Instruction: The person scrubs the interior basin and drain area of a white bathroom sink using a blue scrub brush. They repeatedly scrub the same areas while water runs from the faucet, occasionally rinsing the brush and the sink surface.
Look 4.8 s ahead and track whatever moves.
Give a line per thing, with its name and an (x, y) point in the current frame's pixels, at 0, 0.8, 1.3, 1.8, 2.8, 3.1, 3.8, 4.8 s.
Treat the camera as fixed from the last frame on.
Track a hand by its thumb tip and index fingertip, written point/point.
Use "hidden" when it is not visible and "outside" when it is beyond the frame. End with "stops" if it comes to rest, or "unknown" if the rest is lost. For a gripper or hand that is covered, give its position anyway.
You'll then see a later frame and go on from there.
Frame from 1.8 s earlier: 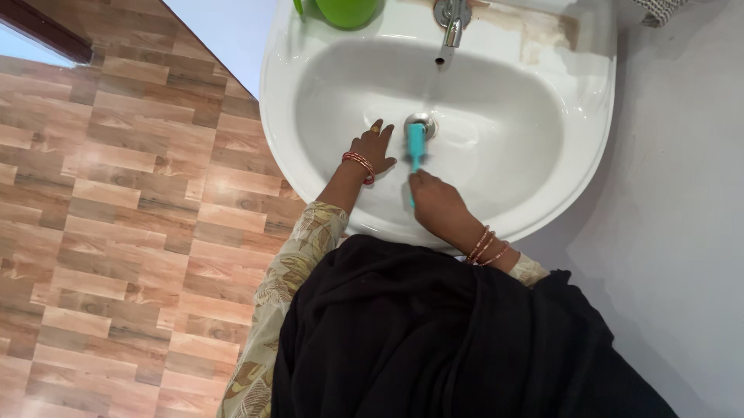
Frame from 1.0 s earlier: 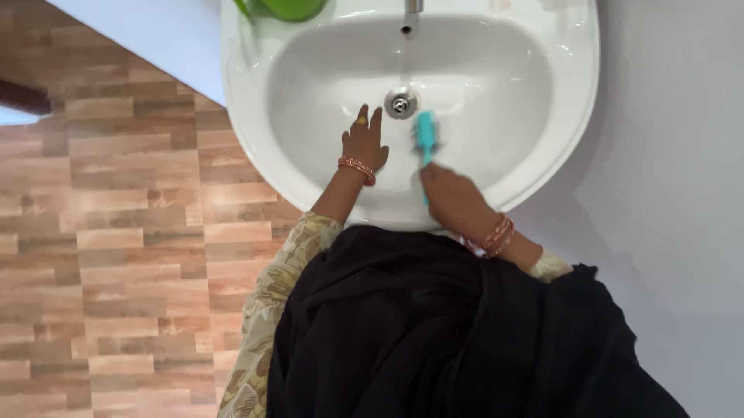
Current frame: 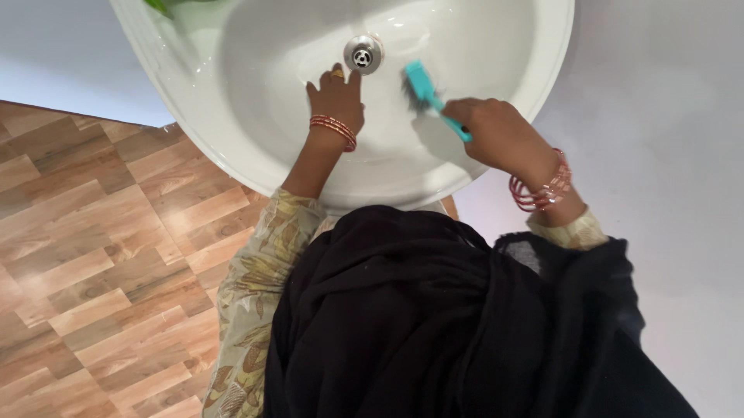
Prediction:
turquoise scrub brush: (435, 102) (406, 115) (417, 132) (425, 111) (404, 77) (410, 81) (395, 108) (405, 72)
left hand: (359, 106)/(353, 72) (346, 106)/(346, 94) (351, 118)/(348, 94) (350, 113)/(349, 90) (349, 105)/(337, 79) (349, 105)/(338, 71) (356, 111)/(342, 69) (359, 121)/(354, 77)
right hand: (471, 133)/(442, 111) (439, 127)/(411, 114) (466, 143)/(428, 132) (458, 119)/(427, 109) (421, 126)/(407, 95) (427, 133)/(413, 101) (420, 151)/(405, 125) (425, 123)/(411, 94)

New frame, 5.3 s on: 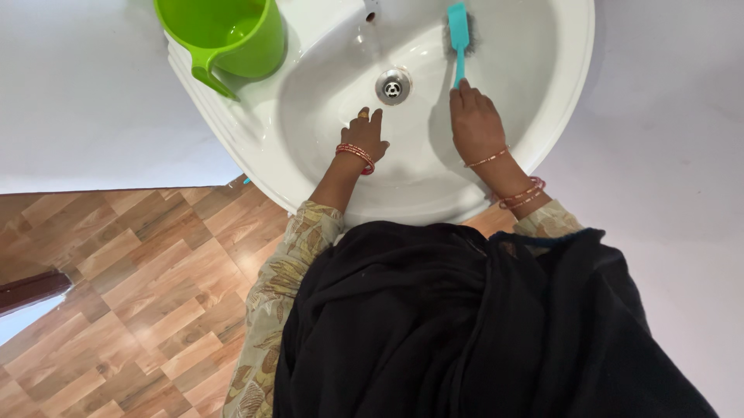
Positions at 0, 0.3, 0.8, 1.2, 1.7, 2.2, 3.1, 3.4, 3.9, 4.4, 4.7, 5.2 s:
turquoise scrub brush: (460, 56) (460, 70) (467, 91) (447, 103) (431, 114) (393, 141) (384, 117) (414, 99) (397, 136) (414, 115) (385, 138) (405, 130)
left hand: (387, 145)/(377, 110) (387, 145)/(377, 111) (388, 152)/(381, 132) (372, 143)/(359, 126) (366, 130)/(354, 113) (362, 130)/(353, 113) (364, 128)/(355, 110) (367, 130)/(357, 114) (367, 132)/(358, 120) (370, 134)/(361, 118) (374, 133)/(366, 103) (376, 144)/(371, 125)
right hand: (456, 118)/(449, 97) (453, 126)/(445, 113) (473, 137)/(463, 120) (461, 147)/(447, 126) (446, 153)/(431, 132) (425, 179)/(403, 156) (415, 158)/(399, 139) (434, 142)/(421, 117) (434, 177)/(413, 156) (451, 157)/(428, 133) (424, 172)/(402, 155) (442, 165)/(419, 143)

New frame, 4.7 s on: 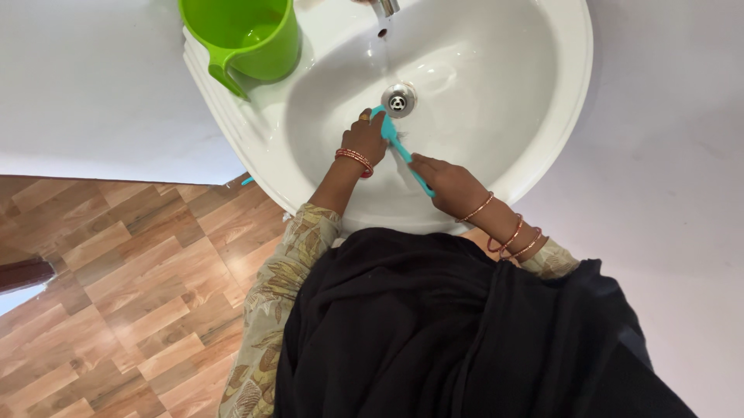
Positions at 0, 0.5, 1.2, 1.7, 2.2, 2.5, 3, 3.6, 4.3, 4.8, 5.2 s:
turquoise scrub brush: (400, 147) (421, 142) (417, 177) (430, 159) (454, 125) (428, 162) (445, 137) (399, 167) (430, 138) (410, 133) (411, 117)
left hand: (385, 142)/(381, 112) (386, 153)/(383, 134) (393, 154)/(387, 136) (399, 160)/(391, 145) (392, 157)/(382, 146) (391, 156)/(381, 140) (393, 151)/(382, 131) (389, 149)/(385, 124) (376, 151)/(374, 132) (379, 151)/(376, 130) (383, 153)/(379, 131)
right hand: (435, 184)/(415, 165) (454, 178)/(433, 155) (457, 203)/(428, 187) (462, 182)/(438, 168) (468, 158)/(458, 148) (462, 185)/(439, 171) (463, 170)/(448, 158) (433, 189)/(409, 172) (450, 163)/(436, 151) (441, 155)/(425, 145) (435, 149)/(420, 137)

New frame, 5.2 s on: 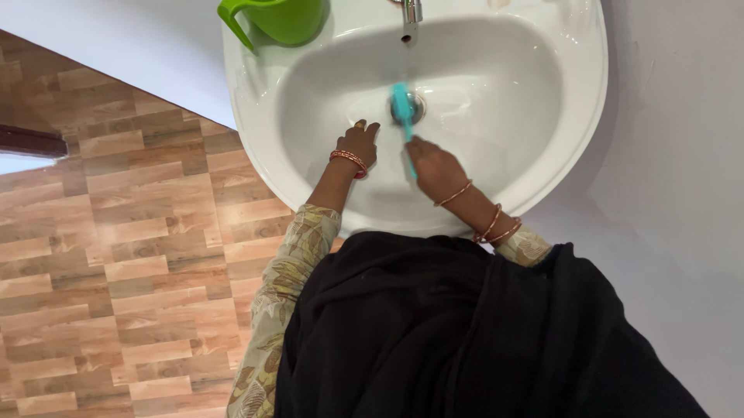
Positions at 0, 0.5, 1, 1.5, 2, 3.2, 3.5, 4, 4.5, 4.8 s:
turquoise scrub brush: (407, 128) (431, 131) (411, 144) (405, 126) (414, 140) (397, 136) (396, 145) (388, 140) (382, 146) (388, 136)
left hand: (373, 148)/(376, 125) (376, 150)/(377, 125) (378, 149)/(380, 126) (377, 150)/(379, 128) (379, 154)/(378, 128) (399, 164)/(401, 138) (402, 167)/(402, 148) (398, 156)/(393, 142) (391, 164)/(387, 149) (397, 153)/(390, 141)
right hand: (420, 166)/(410, 150) (432, 168)/(425, 152) (423, 176)/(416, 162) (414, 164)/(407, 151) (416, 173)/(412, 165) (396, 171)/(401, 130) (433, 144)/(437, 115) (434, 135)/(437, 115) stops

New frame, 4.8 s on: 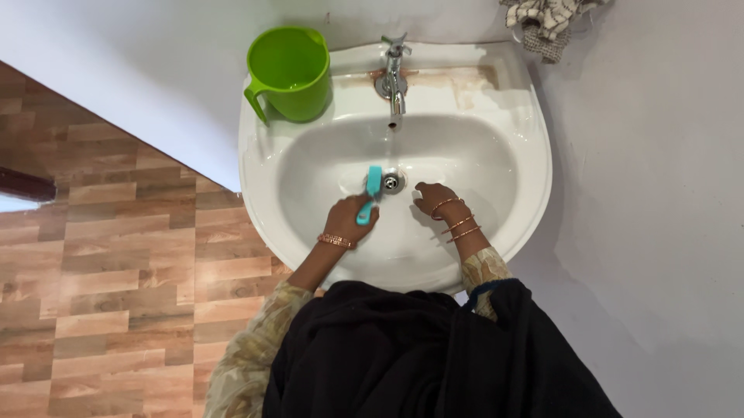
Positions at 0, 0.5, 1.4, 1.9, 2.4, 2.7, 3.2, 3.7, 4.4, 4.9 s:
turquoise scrub brush: (370, 196) (380, 213) (365, 196) (370, 210) (397, 220) (377, 208) (398, 201) (379, 194) (393, 196) (375, 199)
left hand: (376, 211)/(371, 201) (379, 229)/(378, 217) (373, 215)/(368, 202) (372, 226)/(368, 215) (394, 238)/(392, 224) (380, 223)/(376, 211) (400, 222)/(396, 209) (387, 209)/(380, 196) (399, 211)/(393, 199) (382, 215)/(377, 202)
right hand: (413, 199)/(416, 186) (414, 198)/(417, 185) (417, 192)/(423, 181) (417, 183)/(423, 172) (416, 186)/(423, 176) (423, 191)/(422, 175) (425, 198)/(427, 183) stops

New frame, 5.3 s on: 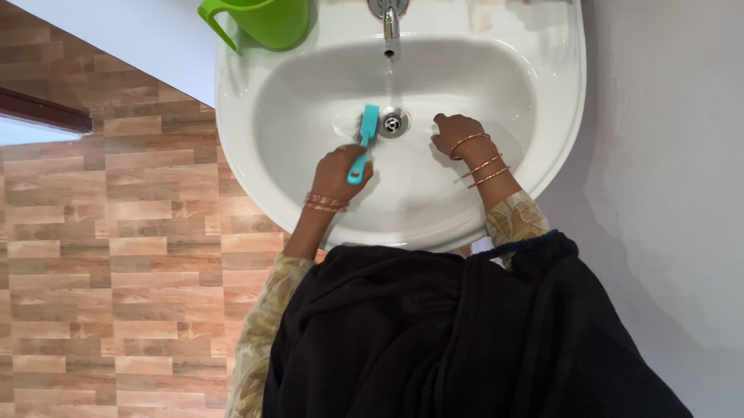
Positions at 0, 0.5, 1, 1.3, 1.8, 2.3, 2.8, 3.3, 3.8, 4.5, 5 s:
turquoise scrub brush: (364, 145) (384, 156) (392, 150) (384, 162) (390, 147) (373, 143) (377, 160) (384, 142) (372, 158) (378, 163) (364, 161)
left hand: (370, 164)/(365, 149) (381, 176)/(379, 160) (392, 173)/(391, 154) (379, 185)/(378, 167) (391, 170)/(389, 151) (380, 165)/(374, 148) (377, 177)/(375, 162) (382, 160)/(382, 140) (355, 153)/(370, 132) (355, 162)/(369, 141) (356, 160)/(369, 135)
right hand: (432, 137)/(438, 120) (432, 138)/(439, 122) (433, 137)/(440, 121) (433, 137)/(439, 122) (432, 135)/(439, 118) (434, 135)/(439, 118) (434, 133)/(438, 115) (390, 194)/(381, 159) (386, 190)/(372, 170) (386, 189)/(378, 177) (380, 188)/(369, 177)

